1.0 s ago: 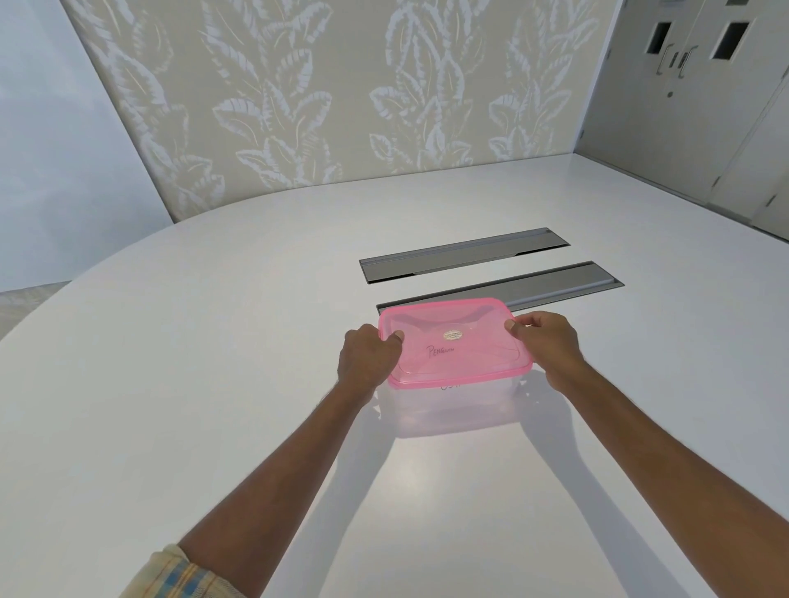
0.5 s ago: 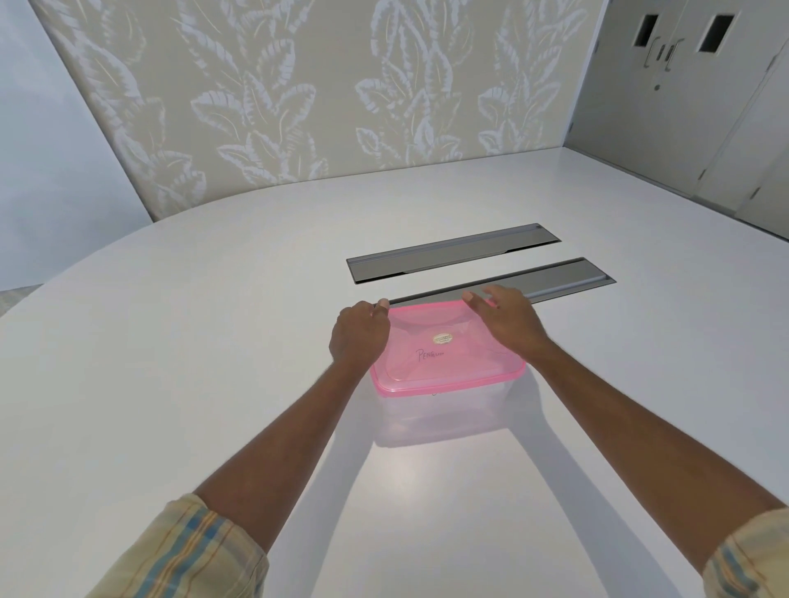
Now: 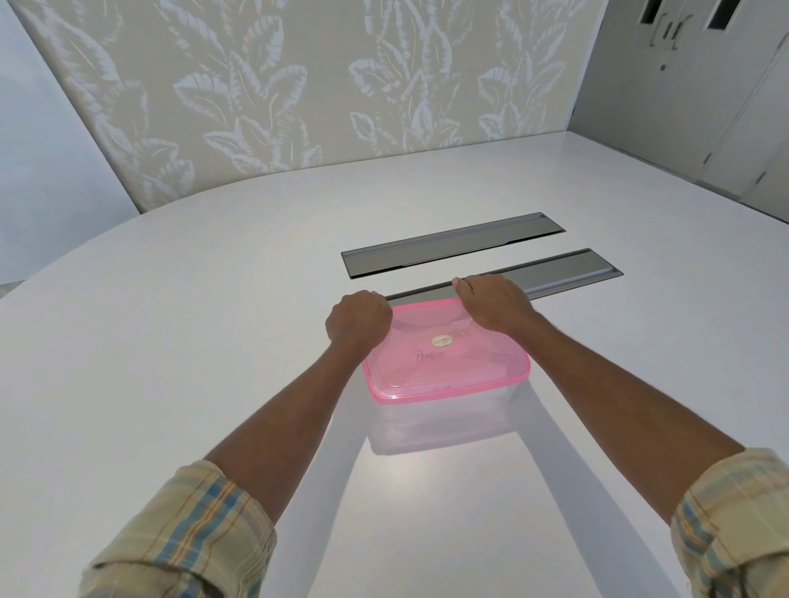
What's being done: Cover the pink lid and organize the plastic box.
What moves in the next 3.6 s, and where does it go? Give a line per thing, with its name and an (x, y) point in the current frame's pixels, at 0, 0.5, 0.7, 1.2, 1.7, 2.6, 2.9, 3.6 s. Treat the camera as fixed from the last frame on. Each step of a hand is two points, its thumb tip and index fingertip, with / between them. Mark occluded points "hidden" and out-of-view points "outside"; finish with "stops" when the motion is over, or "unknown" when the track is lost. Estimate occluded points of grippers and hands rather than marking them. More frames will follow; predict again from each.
left hand: (368, 294)/(368, 315) (372, 289)/(365, 315) (371, 290)/(366, 315) (370, 294)/(365, 314) (370, 291)/(364, 315) (369, 350)/(363, 387) (369, 353)/(375, 400) (365, 353)/(365, 400)
right hand: (462, 277)/(474, 304) (470, 281)/(482, 306) (476, 282)/(484, 303) (470, 281)/(482, 305) (468, 281)/(476, 303) (503, 323)/(520, 372) (512, 322)/(523, 375) (503, 322)/(530, 337)

